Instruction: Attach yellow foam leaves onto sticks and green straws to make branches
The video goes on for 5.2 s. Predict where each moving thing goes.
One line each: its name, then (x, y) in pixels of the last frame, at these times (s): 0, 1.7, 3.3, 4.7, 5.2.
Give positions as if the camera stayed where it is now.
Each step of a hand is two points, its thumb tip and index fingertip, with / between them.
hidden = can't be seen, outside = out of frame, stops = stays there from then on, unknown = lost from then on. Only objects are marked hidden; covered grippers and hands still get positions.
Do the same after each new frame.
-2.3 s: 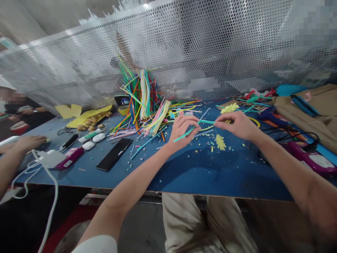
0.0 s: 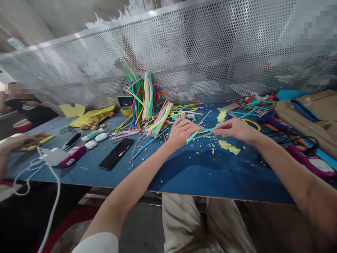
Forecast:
left hand: (198, 132)/(203, 129) (204, 136)/(207, 131) (198, 129)/(199, 130) (202, 130)/(199, 133) (197, 133)/(201, 133)
right hand: (215, 133)/(213, 135) (212, 132)/(213, 134) (220, 127)/(216, 127) (221, 126)/(216, 125) (220, 134)/(219, 142)

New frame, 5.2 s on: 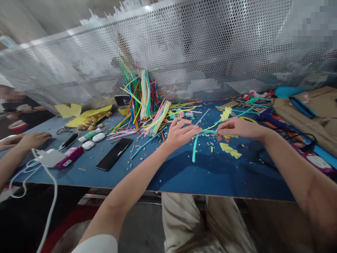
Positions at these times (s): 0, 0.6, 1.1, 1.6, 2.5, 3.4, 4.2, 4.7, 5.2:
right hand: (218, 133)/(218, 140) (217, 128)/(215, 128) (218, 126)/(215, 135) (215, 129)/(214, 129) (220, 129)/(217, 139) (218, 127)/(212, 123) (218, 126)/(212, 128) (219, 129)/(216, 134) (215, 127)/(214, 127)

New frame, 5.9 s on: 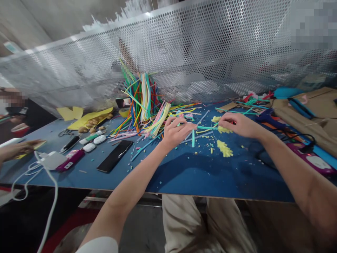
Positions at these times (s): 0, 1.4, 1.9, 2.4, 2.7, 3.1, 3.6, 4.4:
left hand: (191, 130)/(196, 128) (194, 129)/(194, 128) (196, 132)/(199, 129) (197, 128)/(196, 131) (193, 131)/(197, 129) (199, 131)/(199, 133) (195, 131)/(197, 130) (196, 128)/(196, 129)

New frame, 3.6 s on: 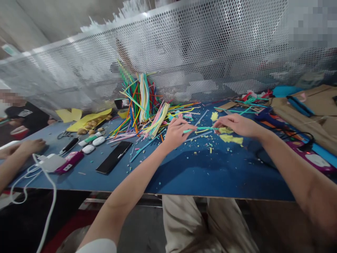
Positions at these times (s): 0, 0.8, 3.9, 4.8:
left hand: (194, 130)/(196, 130) (195, 128)/(194, 129) (195, 131)/(196, 130) (199, 133)/(199, 138)

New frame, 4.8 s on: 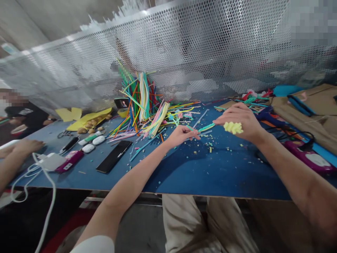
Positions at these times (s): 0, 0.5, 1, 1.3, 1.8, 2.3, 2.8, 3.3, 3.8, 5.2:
green stem with yellow leaves: (212, 126) (212, 115) (212, 124) (213, 124) (212, 126) (212, 123) (213, 127) (213, 130) (210, 123) (213, 122)
left hand: (198, 132)/(199, 138) (191, 126)/(191, 124) (188, 127)/(193, 124) (189, 128)/(194, 124) (192, 130)/(197, 125) (196, 128)/(196, 132) (193, 129)/(194, 127) (197, 137)/(198, 133) (194, 126)/(191, 133) (194, 127)/(194, 130)
right hand: (222, 124)/(214, 125) (224, 111)/(223, 108) unknown

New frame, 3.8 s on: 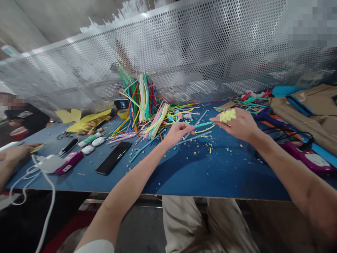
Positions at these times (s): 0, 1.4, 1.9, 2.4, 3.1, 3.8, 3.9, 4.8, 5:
green stem with yellow leaves: (210, 124) (213, 123) (212, 129) (212, 126) (213, 126) (211, 122) (212, 122) (214, 130) (213, 128)
left hand: (194, 127)/(191, 134) (194, 128)/(194, 131) (195, 133)/(195, 130) (195, 129)/(193, 134) (189, 129)/(193, 126) (193, 129)/(192, 125) (194, 129)/(192, 127) (191, 131)/(193, 129) (191, 132)/(194, 129)

